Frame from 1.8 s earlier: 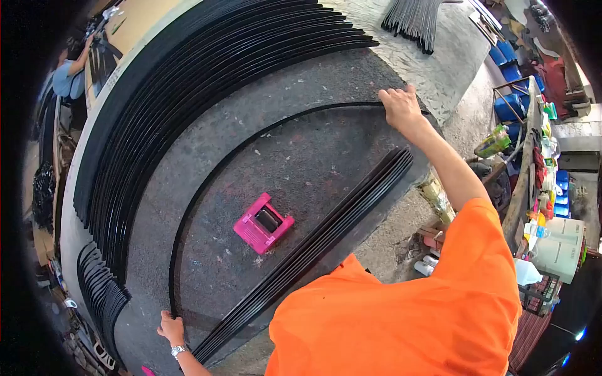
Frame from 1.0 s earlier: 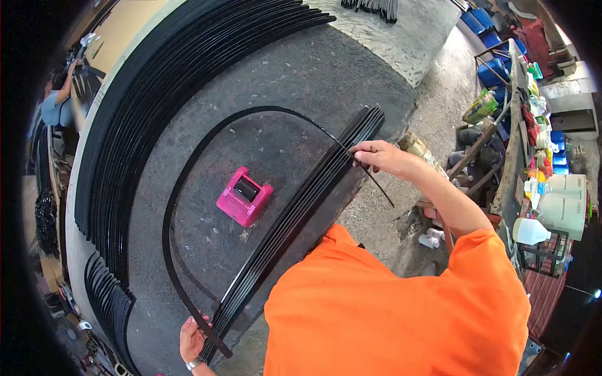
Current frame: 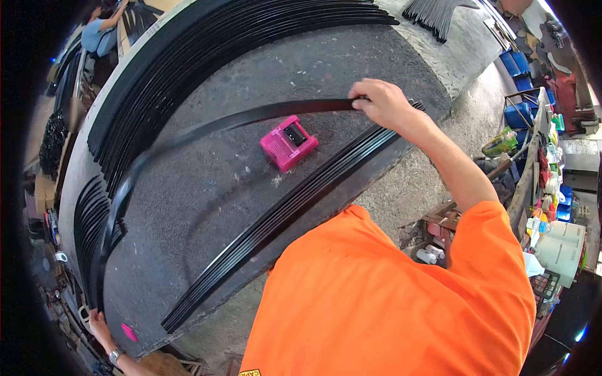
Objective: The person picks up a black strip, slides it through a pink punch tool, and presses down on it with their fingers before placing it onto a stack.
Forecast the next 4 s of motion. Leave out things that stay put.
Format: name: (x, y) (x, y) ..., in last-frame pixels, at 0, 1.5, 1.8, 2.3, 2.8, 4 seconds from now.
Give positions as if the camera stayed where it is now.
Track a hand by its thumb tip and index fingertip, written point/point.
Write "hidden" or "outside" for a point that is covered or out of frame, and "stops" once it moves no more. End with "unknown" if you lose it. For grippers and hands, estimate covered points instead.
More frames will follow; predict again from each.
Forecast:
long black strip: (177, 142) (233, 183) (277, 145) (359, 97) (418, 81) (453, 84)
left hand: (98, 313)/(94, 308) (145, 312)/(143, 310) (162, 286)/(160, 285) (203, 230)/(201, 228) (287, 142)/(286, 137) (276, 62)/(275, 59)
right hand: (357, 104)/(355, 97) (371, 96)/(367, 92) (414, 81)/(411, 76) (469, 86)/(469, 84) (523, 119)/(525, 117) (554, 119)/(554, 116)

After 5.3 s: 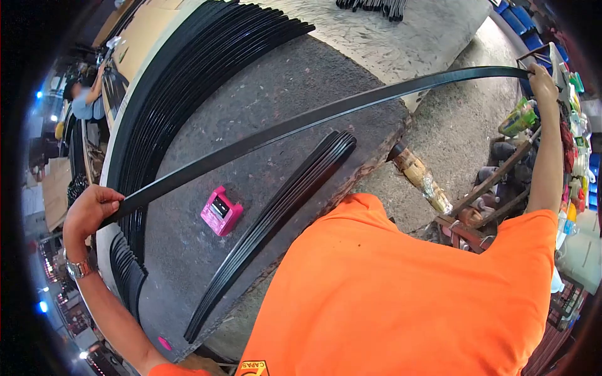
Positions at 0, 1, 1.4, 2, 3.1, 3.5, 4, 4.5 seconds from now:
long black strip: (346, 105) (327, 116) (258, 135) (202, 245) (233, 197) (266, 156) (319, 112) (388, 107)
left hand: (117, 206)/(121, 203) (112, 201)/(116, 197) (125, 250)/(123, 246) (154, 345)/(154, 344) (170, 305)/(169, 303) (180, 283)/(180, 280) (197, 239)/(198, 231) (244, 180)/(249, 176)
right hand: (533, 74)/(532, 68) (531, 93)/(531, 87) (488, 75)/(488, 72) (249, 154)/(247, 151) (341, 90)/(341, 83) (417, 62)/(419, 57) (505, 74)/(505, 69) (561, 125)/(566, 118)

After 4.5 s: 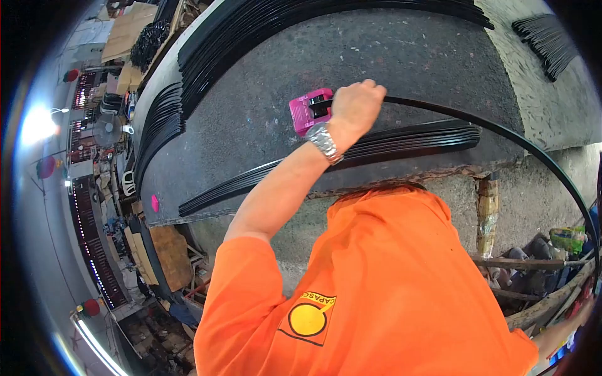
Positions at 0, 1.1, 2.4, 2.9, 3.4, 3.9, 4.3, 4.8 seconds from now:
long black strip: (517, 139) (358, 55) (285, 83) (285, 83) (285, 83) (280, 84) (313, 59) (303, 61)
left hand: (372, 98)/(377, 98) (173, 112)/(173, 108) (231, 161)/(218, 158) (232, 160)/(216, 158) (222, 156)/(215, 157) (202, 164)/(195, 157) (205, 164)/(202, 158) (204, 163)/(201, 159)

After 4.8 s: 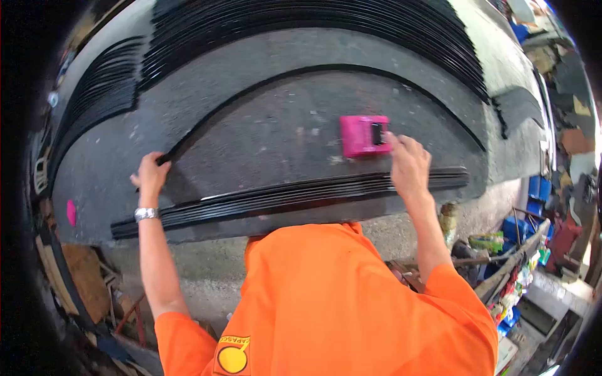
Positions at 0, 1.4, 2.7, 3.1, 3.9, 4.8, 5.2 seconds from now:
long black strip: (325, 68) (305, 88) (322, 85) (326, 86) (327, 87) (338, 85) (338, 85)
small black pad: (162, 160) hidden hidden hidden hidden hidden (270, 128)
left hand: (167, 165)/(161, 156) (161, 172)/(159, 165) (161, 171)/(160, 166) (161, 171)/(161, 166) (161, 171)/(161, 166) (197, 150)/(191, 133) (278, 128)/(264, 117)
right hand: (397, 153)/(390, 135) (196, 164)/(183, 138) (212, 147)/(203, 118) (227, 130)/(223, 101) (241, 116)/(241, 88) (365, 132)/(386, 104) (440, 138)/(457, 122)

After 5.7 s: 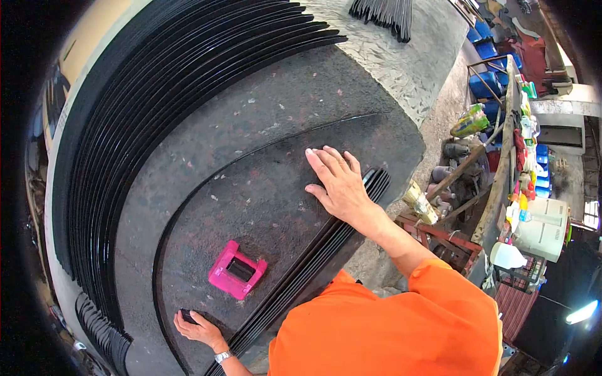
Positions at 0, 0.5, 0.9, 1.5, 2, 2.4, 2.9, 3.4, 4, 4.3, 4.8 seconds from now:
long black strip: (205, 182) (205, 182) (205, 182) (205, 182) (205, 182) (205, 182) (205, 182) (205, 182) (209, 194) (221, 197) (228, 203)
small black pad: (189, 316) (188, 316) (187, 315) (188, 315) (187, 315) (186, 315) (189, 315) (189, 316) (156, 265) hidden hidden
left hand: (190, 312)/(178, 312) (190, 312)/(178, 312) (190, 312)/(178, 312) (190, 312)/(178, 312) (190, 312)/(178, 312) (190, 312)/(177, 312) (192, 313)/(178, 312) (193, 313)/(177, 313) (161, 267)/(154, 259) (173, 252)/(168, 245) (180, 258)/(173, 249)
right hand: (310, 189)/(310, 153) (333, 161)/(346, 126) (330, 160)/(344, 124) (323, 164)/(331, 127) (322, 165)/(332, 129) (371, 141)/(390, 116) (390, 141)/(397, 127) (317, 172)/(307, 145) (321, 116)/(297, 97) (339, 86)/(319, 64) (243, 222)/(217, 202)

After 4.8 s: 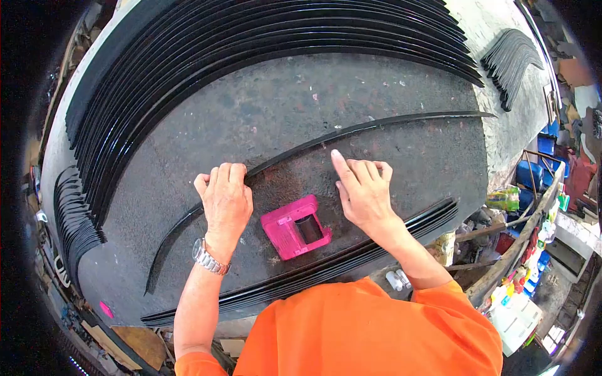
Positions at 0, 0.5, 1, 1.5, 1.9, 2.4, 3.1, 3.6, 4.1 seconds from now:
long black strip: (290, 153) (288, 155) (290, 153) (289, 152) (290, 151) (288, 152) (287, 151) (288, 149) (287, 140)
left hand: (241, 185)/(243, 172) (244, 185)/(244, 171) (241, 184)/(245, 172) (241, 184)/(245, 172) (241, 184)/(245, 172) (243, 183)/(245, 172) (243, 183)/(246, 173) (242, 183)/(245, 171) (231, 189)/(229, 176)
right hand: (341, 184)/(337, 152) (318, 182)/(307, 153) (348, 170)/(351, 136) (315, 186)/(309, 154) (340, 174)/(339, 141) (331, 177)/(327, 146) (322, 180)/(316, 152) (385, 170)/(389, 147) (440, 174)/(451, 150)

